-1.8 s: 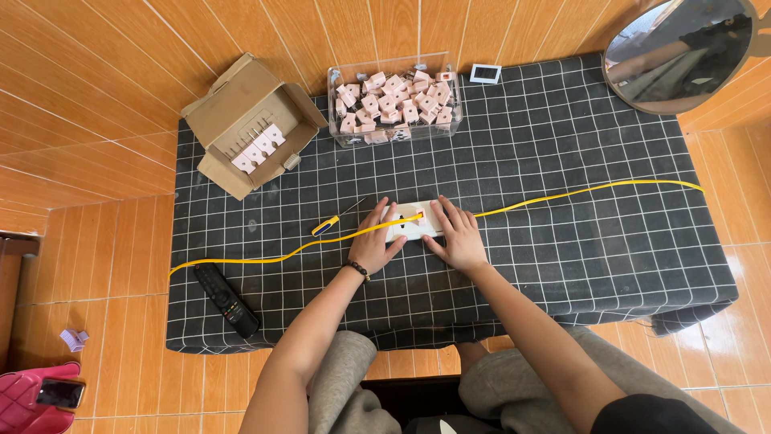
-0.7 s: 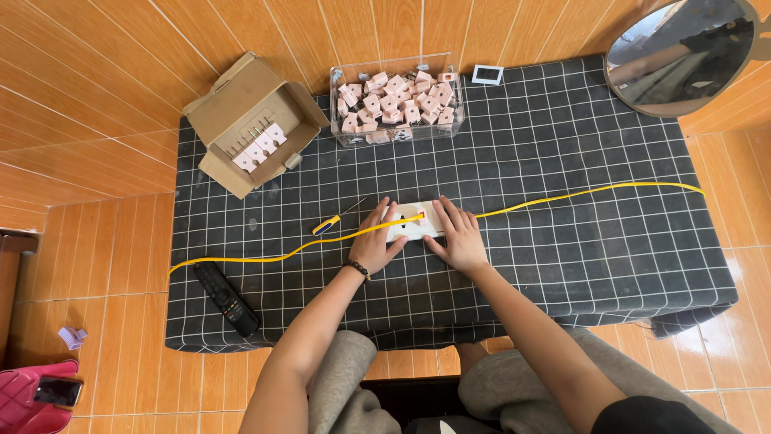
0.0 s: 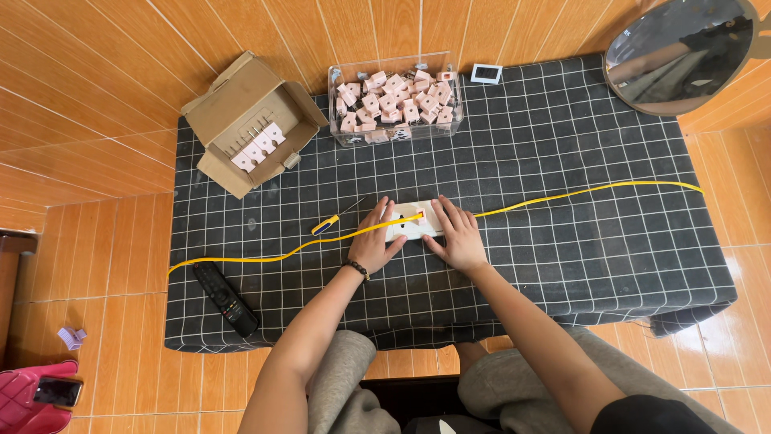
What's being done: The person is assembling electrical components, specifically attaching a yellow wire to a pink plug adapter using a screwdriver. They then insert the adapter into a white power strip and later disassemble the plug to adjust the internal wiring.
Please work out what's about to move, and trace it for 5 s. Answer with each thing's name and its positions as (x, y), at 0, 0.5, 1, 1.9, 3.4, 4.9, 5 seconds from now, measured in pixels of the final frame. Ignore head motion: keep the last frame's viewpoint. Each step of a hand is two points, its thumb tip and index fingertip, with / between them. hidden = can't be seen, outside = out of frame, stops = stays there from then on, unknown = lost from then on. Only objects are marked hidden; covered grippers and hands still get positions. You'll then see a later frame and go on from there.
white power strip: (416, 219) (416, 219) (416, 219) (416, 219) (521, 179) (518, 173) (518, 173)
yellow-handled screwdriver: (335, 218) (335, 218) (335, 218) (335, 218) (335, 218) (340, 210) (342, 203)
pink plug casing half: (411, 212) (411, 212) (411, 212) (411, 212) (437, 234) (431, 200) (431, 201)
left hand: (406, 237)/(395, 203) (405, 237)/(396, 202) (405, 237)/(399, 205) (406, 237)/(397, 203) (424, 227)/(430, 224) (329, 226)/(330, 211) (326, 214)/(332, 203)
right hand: (422, 236)/(430, 201) (422, 236)/(428, 203) (422, 236)/(428, 204) (422, 235)/(431, 201) (501, 195)/(548, 181) (443, 200)/(422, 188) (442, 202)/(421, 186)

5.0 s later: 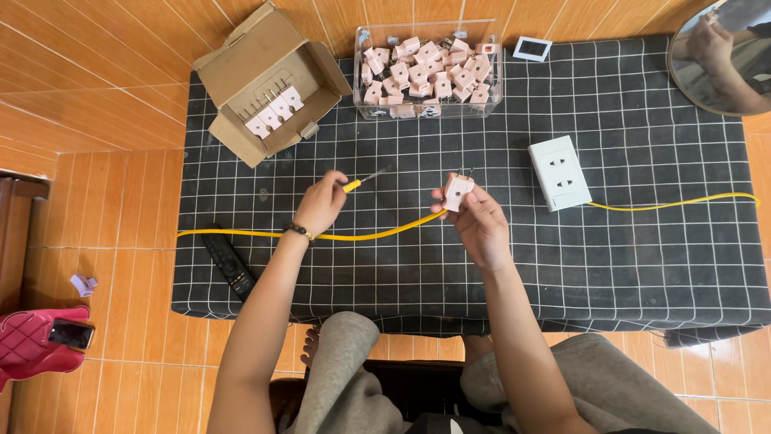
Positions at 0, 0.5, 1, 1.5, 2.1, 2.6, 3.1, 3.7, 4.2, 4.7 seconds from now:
yellow-handled screwdriver: (358, 183) (396, 213) (414, 220) (411, 218) (395, 211) (398, 202) (389, 195) (384, 194) stops
yellow cable: (319, 236) (291, 231) (307, 229) (309, 227) (310, 227) (310, 228) (300, 229) stops
pink plug casing half: (458, 193) (458, 193) (455, 191) (452, 189) (448, 186) (449, 188) (445, 192) stops
left hand: (341, 193)/(347, 182) (388, 230)/(392, 212) (402, 234)/(412, 226) (397, 232)/(414, 222) (392, 223)/(394, 203) (396, 206)/(399, 192) (379, 202)/(390, 172) (373, 185)/(379, 175) (374, 188)/(378, 183) (377, 189)/(377, 192)
right hand: (470, 196)/(448, 176) (472, 200)/(449, 174) (469, 199)/(447, 172) (465, 195)/(445, 172) (455, 195)/(444, 173) (454, 195)/(448, 174) (447, 198)/(444, 174) (441, 200)/(438, 178) stops

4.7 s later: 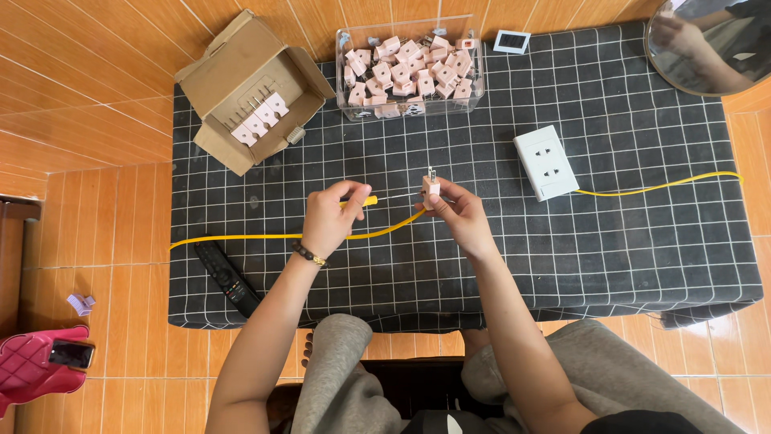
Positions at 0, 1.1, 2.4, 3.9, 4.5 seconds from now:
yellow-handled screwdriver: (375, 200) (379, 195) (389, 206) (405, 248) (402, 245)
yellow cable: (296, 236) (291, 236) (304, 238) (317, 243) (315, 242)
pink plug casing half: (430, 190) (433, 190) (444, 199) (489, 186) (481, 189)
pink plug casing half: hidden hidden (453, 196) (502, 190) (501, 190)
left hand: (366, 190)/(366, 193) (371, 197)/(377, 179) (384, 206)/(391, 194) (397, 247)/(402, 238) (396, 245)/(401, 236)
right hand: (428, 196)/(426, 176) (431, 196)/(429, 179) (438, 195)/(441, 195) (482, 185)/(494, 195) (496, 183)/(494, 196)

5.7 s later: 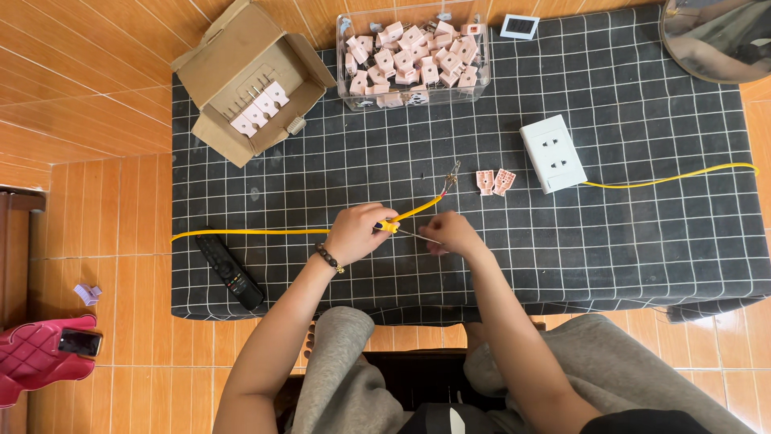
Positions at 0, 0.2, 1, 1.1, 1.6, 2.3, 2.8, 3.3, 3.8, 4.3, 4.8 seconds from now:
yellow-handled screwdriver: (396, 229) (397, 229) (400, 233) (398, 233) (403, 243) (407, 246) (406, 243) (414, 239) (423, 236) (418, 213) (420, 218)
metal plug pin: (452, 176) (452, 176) (456, 180) (455, 179) (461, 199) (463, 204) (462, 202) (473, 200) (480, 199) (483, 204) (478, 205)
left hand: (390, 231)/(398, 218) (390, 232)/(398, 217) (392, 237)/(400, 222) (391, 237)/(399, 222) (397, 245)/(404, 233) (399, 248)/(405, 236) (400, 247)/(406, 235) (407, 242)/(413, 230) (418, 238)/(425, 225) (411, 220)/(419, 204) (412, 224)/(424, 213)
right hand: (420, 232)/(426, 240) (420, 201)/(419, 190) (430, 177)/(423, 176) (434, 167)/(426, 166) (449, 168)/(442, 165) (408, 202)/(414, 168) (477, 162)/(468, 151) (479, 198)/(475, 194) (487, 201)/(483, 196) stops

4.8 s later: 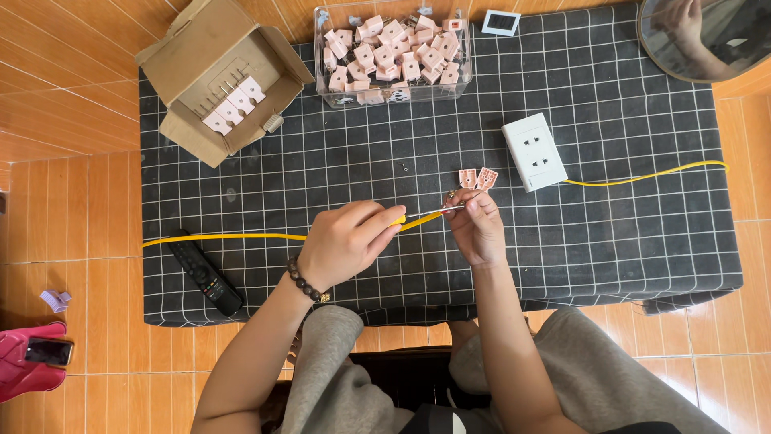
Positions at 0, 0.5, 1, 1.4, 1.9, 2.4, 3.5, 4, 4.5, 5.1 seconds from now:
yellow-handled screwdriver: (402, 219) (399, 218) (394, 214) (390, 212) (392, 212) (379, 212) (392, 238) (388, 235) (389, 238) (390, 242)
metal plug pin: (461, 204) (458, 199) (454, 196) (452, 196) (453, 194) (447, 196) (452, 197) (442, 192) (443, 200) (419, 172)
left hand: (394, 225)/(406, 213) (394, 228)/(400, 212) (387, 209)/(390, 210) (384, 211)/(387, 205) (387, 210)/(387, 206) (376, 208)/(377, 209) (388, 243)/(390, 234) (386, 242)/(389, 233) (386, 244)/(389, 236) (386, 247)/(390, 240)
right hand: (471, 201)/(463, 197) (464, 197)/(460, 197) (456, 196)/(456, 197) (452, 195)/(453, 196) (454, 195)/(455, 194) (447, 196)/(448, 194) (463, 188)/(457, 187) (448, 189)/(446, 190) (442, 203)/(440, 203) (446, 191)/(440, 179)

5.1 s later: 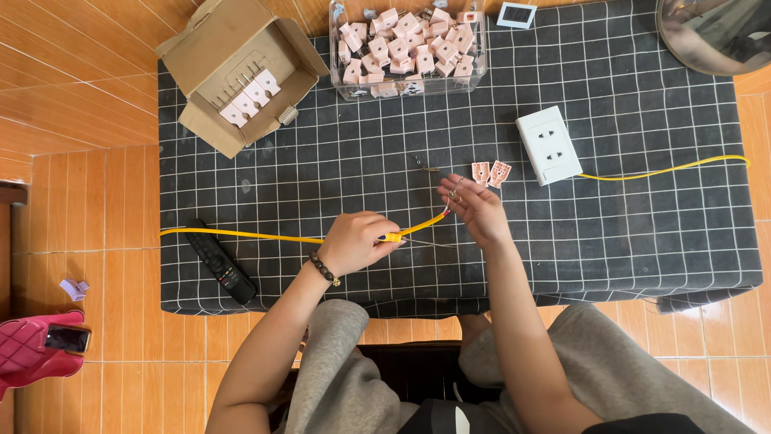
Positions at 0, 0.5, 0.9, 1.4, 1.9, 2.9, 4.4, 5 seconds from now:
yellow-handled screwdriver: (400, 237) (403, 239) (396, 223) (396, 214) (395, 217) (394, 209) (402, 231) (401, 234)
left hand: (396, 243)/(400, 236) (399, 244)/(401, 237) (394, 233)/(397, 220) (390, 219)/(398, 210) (389, 221)/(398, 213) (386, 217)/(396, 193) (395, 237)/(399, 229) (396, 239)/(400, 229)
right hand: (458, 188)/(451, 176) (466, 196)/(453, 191) (461, 198)/(453, 191) (459, 200)/(452, 194) (452, 197)/(448, 194) (450, 193)/(448, 190) (454, 193)/(444, 197) (455, 191)/(443, 196)

